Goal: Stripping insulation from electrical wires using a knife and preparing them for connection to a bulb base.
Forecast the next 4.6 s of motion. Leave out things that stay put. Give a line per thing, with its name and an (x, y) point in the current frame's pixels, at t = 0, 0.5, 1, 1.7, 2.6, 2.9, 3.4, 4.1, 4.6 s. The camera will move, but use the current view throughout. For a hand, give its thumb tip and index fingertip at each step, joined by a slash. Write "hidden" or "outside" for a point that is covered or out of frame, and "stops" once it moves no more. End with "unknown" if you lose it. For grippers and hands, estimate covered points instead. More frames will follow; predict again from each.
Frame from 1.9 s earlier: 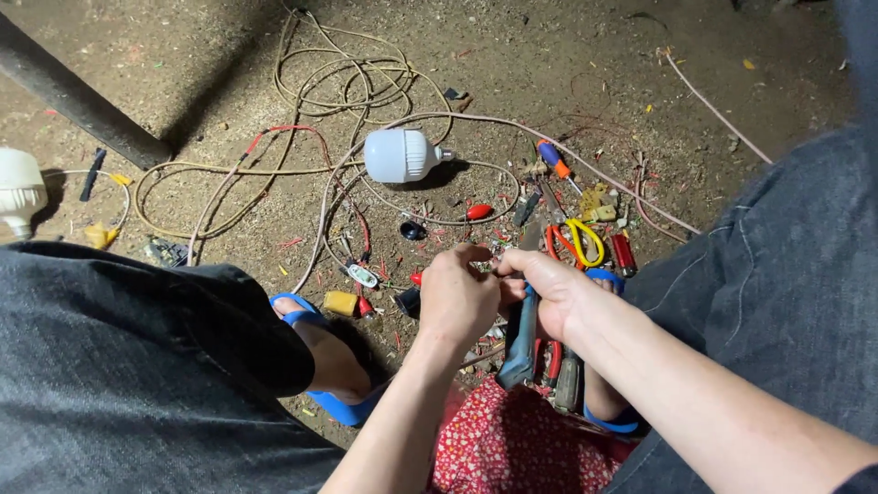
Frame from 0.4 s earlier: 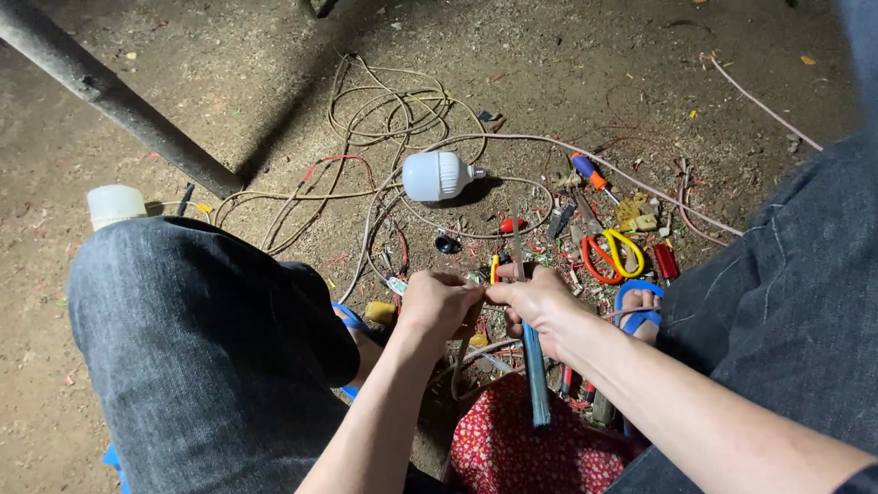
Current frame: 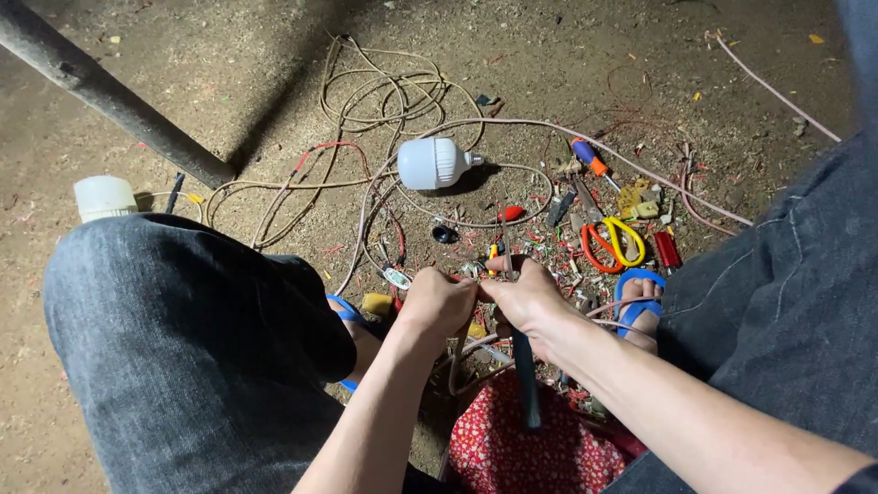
knife with blue handle: (523, 346) (515, 299) (512, 307) (508, 311) (512, 305) (511, 297) (510, 277) (508, 266) (497, 278)
pale pink electrical cable: (477, 284) (483, 285) (482, 286) (468, 284) (473, 281) (468, 280) (471, 276) (442, 268) (438, 266)
left hand: (471, 287)/(467, 309) (482, 267)/(483, 290) (479, 267)/(482, 290) (464, 243)/(466, 254) (462, 248)/(463, 252) (451, 237)/(460, 251) (404, 214)/(408, 222) (450, 228)/(445, 222) (443, 228)/(441, 221)
right hand: (488, 290)/(493, 271) (492, 280)/(493, 258) (486, 270)/(500, 265) (473, 269)/(481, 272) (469, 266)/(486, 275) (453, 255)/(480, 268) (459, 243)/(477, 256) (475, 203)/(474, 237) (492, 200)/(447, 232)

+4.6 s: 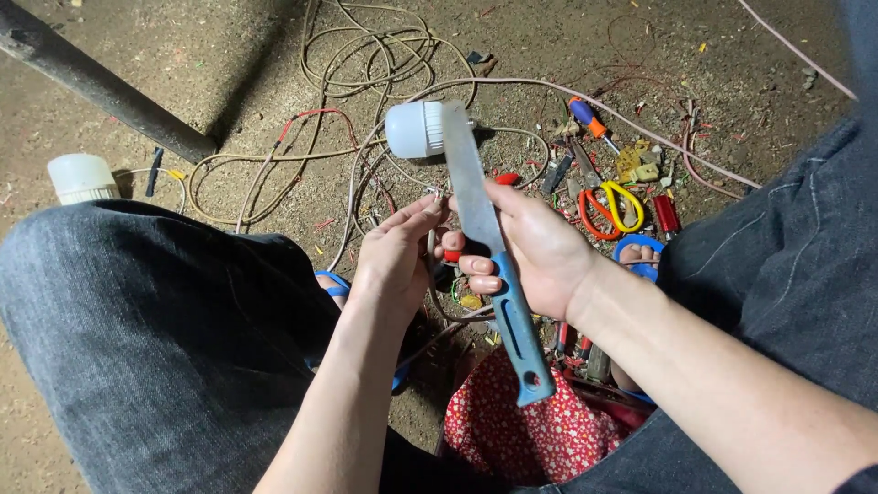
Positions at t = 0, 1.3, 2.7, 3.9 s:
knife with blue handle: (494, 258) (500, 259) (519, 233) (527, 237)
pale pink electrical cable: (432, 247) (428, 242) (408, 253) (405, 255)
left hand: (437, 207)/(434, 198) (434, 204)/(431, 205) (423, 188)/(431, 182) (412, 194)/(437, 192)
right hand: (486, 174)/(439, 211) (479, 154)/(475, 210) (487, 146)/(477, 200) (501, 201)/(443, 180)

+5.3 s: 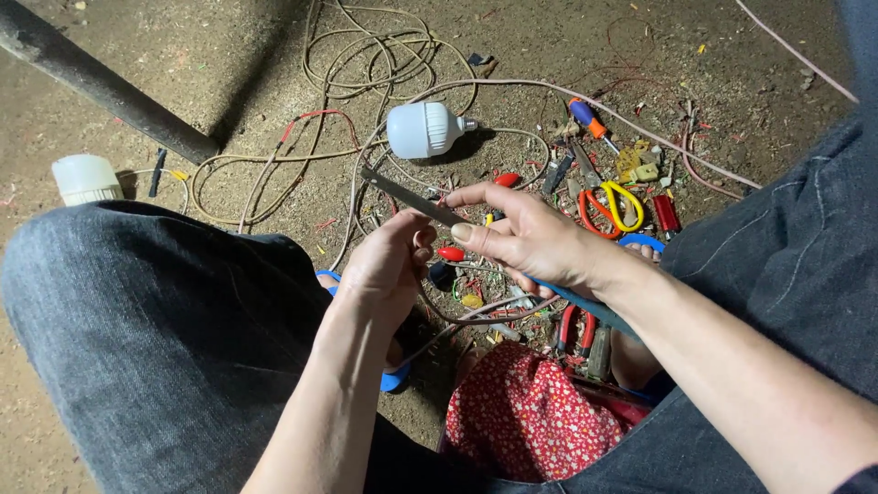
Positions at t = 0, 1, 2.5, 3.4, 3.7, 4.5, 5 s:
knife with blue handle: (501, 250) (479, 232) (509, 245) (503, 265) (502, 267) (508, 282) (514, 291)
pale pink electrical cable: (418, 268) (425, 279) (418, 253) (430, 215) (430, 216) (444, 229) (447, 243)
left hand: (423, 213)/(436, 206) (424, 203)/(421, 210) (422, 199)/(422, 194) (431, 210)/(430, 200) (430, 213)/(433, 200) (440, 229)/(447, 222) (447, 249)/(458, 250)
right hand: (459, 227)/(448, 202) (439, 226)/(426, 193) (477, 162)/(491, 209) (475, 174)/(485, 230) (473, 178)/(485, 234) (468, 204)/(485, 240) (462, 226)/(481, 261)

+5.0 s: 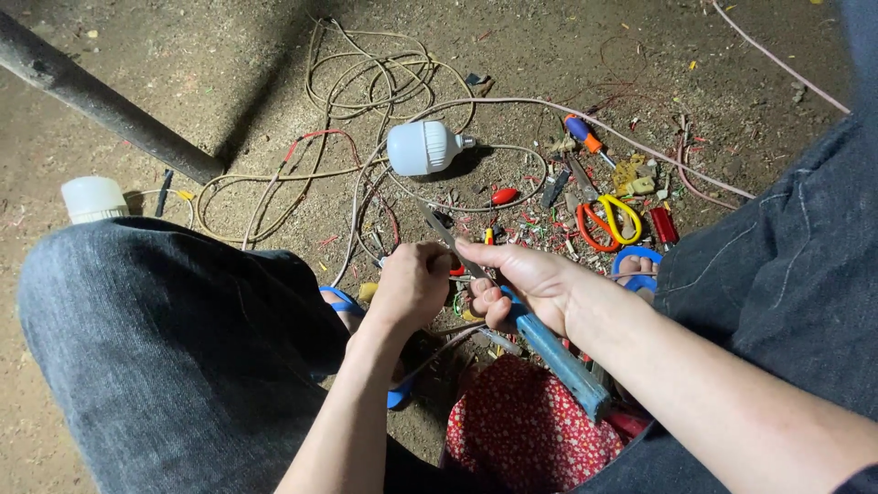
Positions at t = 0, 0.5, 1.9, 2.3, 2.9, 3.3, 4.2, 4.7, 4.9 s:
knife with blue handle: (513, 305) (512, 302) (509, 261) (501, 273) (504, 280) (518, 293) (522, 267) (511, 273) (509, 269)
pale pink electrical cable: (447, 258) (449, 251) (420, 232) (427, 231) (430, 230) (436, 229) (424, 255) (428, 251) (429, 239)
left hand: (447, 264)/(458, 265) (449, 256)/(462, 257) (421, 220)/(433, 216) (428, 222)/(433, 217) (427, 226)/(433, 219) (429, 234)/(438, 227) (422, 221)/(442, 211) (433, 228)/(452, 228) (434, 224)/(449, 229)
right hand: (461, 241)/(481, 275) (457, 231)/(476, 267) (466, 174)/(462, 211) (452, 198)/(452, 218) (454, 210)/(446, 214) (456, 226)/(449, 214) (480, 184)/(465, 214) (465, 200)/(473, 239) (466, 197)/(474, 236)

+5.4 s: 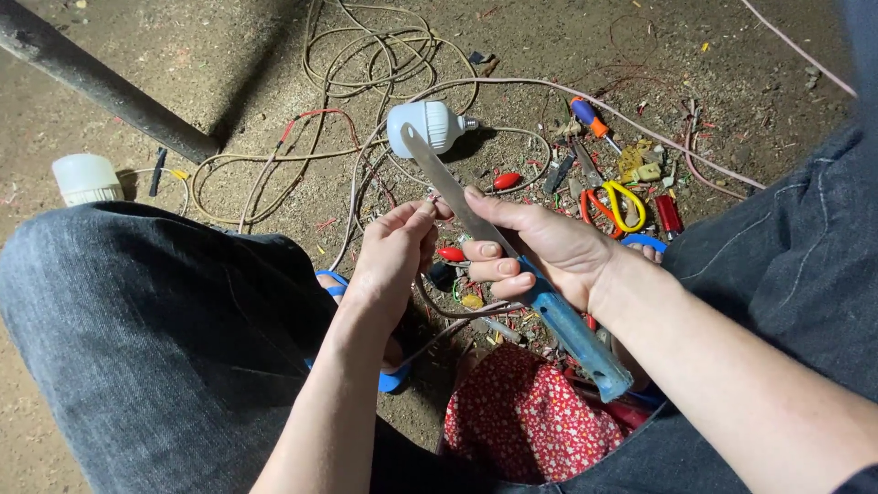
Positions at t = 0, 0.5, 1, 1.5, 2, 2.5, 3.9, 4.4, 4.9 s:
knife with blue handle: (510, 258) (517, 250) (547, 265) (542, 268) (521, 238) (539, 246) (513, 270) (506, 265) (505, 268)
pale pink electrical cable: (425, 233) (418, 249) (454, 201) (469, 207) (466, 204) (441, 234) (427, 261) (426, 262) (425, 255)
left hand: (426, 205)/(447, 212) (420, 200)/(446, 204) (441, 207)/(457, 218) (464, 217)/(477, 224) (458, 210)/(482, 219) (443, 209)/(460, 208) (436, 215)/(459, 209) stops
right hand: (466, 175)/(484, 221) (472, 158)/(494, 216) (473, 190)/(482, 195) (482, 202)/(484, 203) (475, 192)/(479, 194) (509, 121)/(469, 193) (450, 219)/(453, 212) (450, 225)/(466, 187) (448, 217)/(447, 199)

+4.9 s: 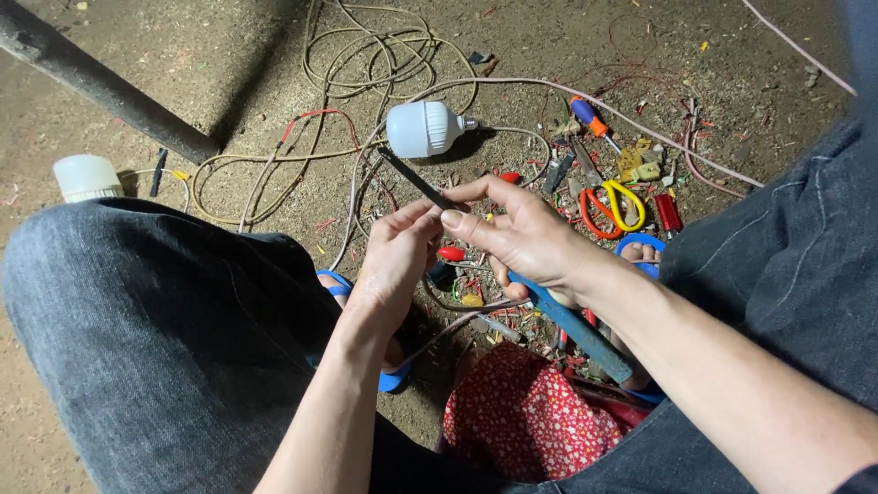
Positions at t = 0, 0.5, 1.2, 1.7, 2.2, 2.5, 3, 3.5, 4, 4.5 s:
knife with blue handle: (505, 266) (510, 263) (552, 245) (523, 265) (517, 253) (528, 238) (546, 250) (542, 253) (549, 249) (545, 259)
pale pink electrical cable: (425, 254) (441, 223) (438, 229) (432, 230) (418, 197) (424, 211) (440, 206) stops
left hand: (436, 208)/(458, 210) (441, 212)/(459, 210) (438, 209)/(457, 197) (435, 205)/(441, 206) (416, 195)/(427, 194) (422, 183)/(450, 195) (434, 192)/(454, 214) (435, 200)/(458, 215) (438, 203)/(461, 214) (431, 208)/(450, 225)
right hand: (448, 215)/(447, 197) (455, 208)/(452, 197) (515, 153)/(514, 182) (470, 168)/(483, 217) (467, 142)/(480, 197) (486, 148)/(447, 174) (492, 185)/(459, 199) (484, 165)/(503, 208) (494, 162)/(462, 199) (489, 211)/(448, 207)

